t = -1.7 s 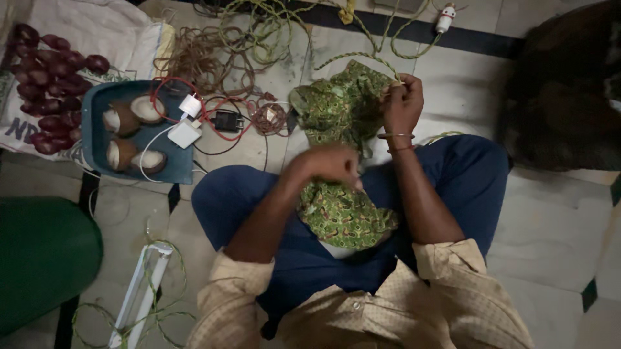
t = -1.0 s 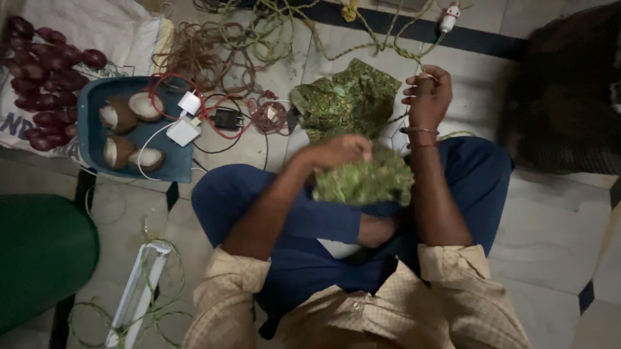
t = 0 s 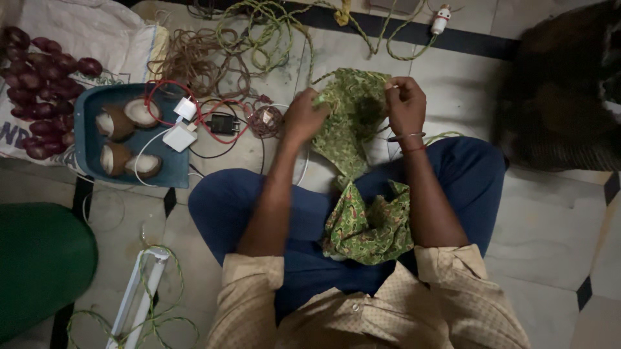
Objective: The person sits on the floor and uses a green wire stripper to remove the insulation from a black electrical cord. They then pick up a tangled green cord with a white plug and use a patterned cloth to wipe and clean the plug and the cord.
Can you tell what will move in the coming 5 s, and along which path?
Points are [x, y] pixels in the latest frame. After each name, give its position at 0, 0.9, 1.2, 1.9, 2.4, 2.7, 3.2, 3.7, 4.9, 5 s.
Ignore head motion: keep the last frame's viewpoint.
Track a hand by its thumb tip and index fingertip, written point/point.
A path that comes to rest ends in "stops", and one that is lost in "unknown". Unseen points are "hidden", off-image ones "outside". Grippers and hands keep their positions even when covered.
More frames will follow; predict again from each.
green patterned cloth: [349, 150] [346, 147] [355, 158] [342, 167] [346, 161] [347, 162] [348, 159] [344, 160] [340, 167] [339, 167]
green twisted cord with white plug: [311, 73] [316, 71] [323, 65] [304, 63] [318, 75] [312, 75] [320, 75] [314, 72] [306, 65] [304, 65]
left hand: [327, 108]/[319, 102] [325, 106]/[321, 100] [352, 151]/[363, 138] [320, 136]/[323, 134] [321, 143]/[316, 130] [339, 128]/[340, 115] [336, 122]/[341, 112] [325, 112]/[328, 102] [329, 109]/[327, 104] [337, 108]/[337, 102]
right hand: [389, 84]/[388, 85] [402, 80]/[397, 83] [413, 76]/[407, 80] [349, 132]/[351, 112] [398, 93]/[416, 86] [370, 103]/[378, 108] [394, 84]/[391, 75] [358, 110]/[362, 108] [340, 102]/[345, 101] [344, 102]/[349, 99]

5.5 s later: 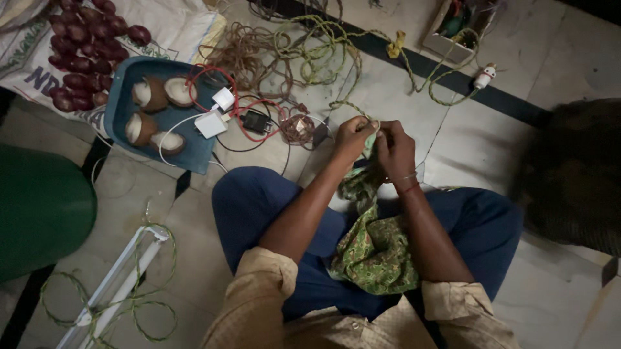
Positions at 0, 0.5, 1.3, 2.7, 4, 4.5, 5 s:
green patterned cloth: [361, 186] [364, 182] [364, 176] [364, 179] [361, 171] stops
left hand: [375, 122]/[375, 130] [368, 114]/[370, 118] [352, 104]/[356, 106] [372, 116]/[370, 127] [339, 97]/[342, 102] [353, 105]/[350, 100] [365, 119]/[355, 120]
right hand: [379, 131]/[382, 127] [374, 134]/[379, 132] [372, 139]/[379, 137] [379, 129]/[384, 127] [391, 158]/[396, 162] [390, 148]/[394, 134] [407, 123]/[402, 120]

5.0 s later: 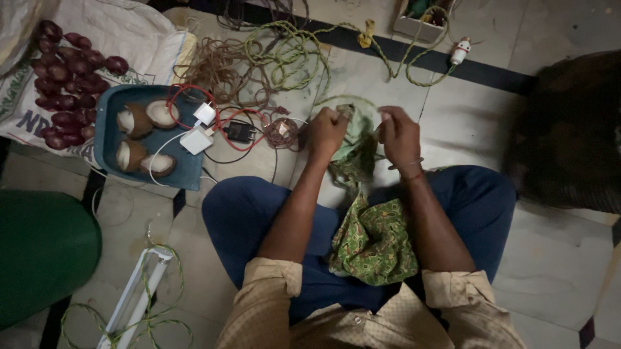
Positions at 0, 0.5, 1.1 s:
left hand: [346, 114]/[336, 117] [349, 123]/[342, 128] [331, 104]/[331, 103]
right hand: [384, 114]/[380, 111] [392, 113]/[387, 111] [366, 125]/[361, 115]

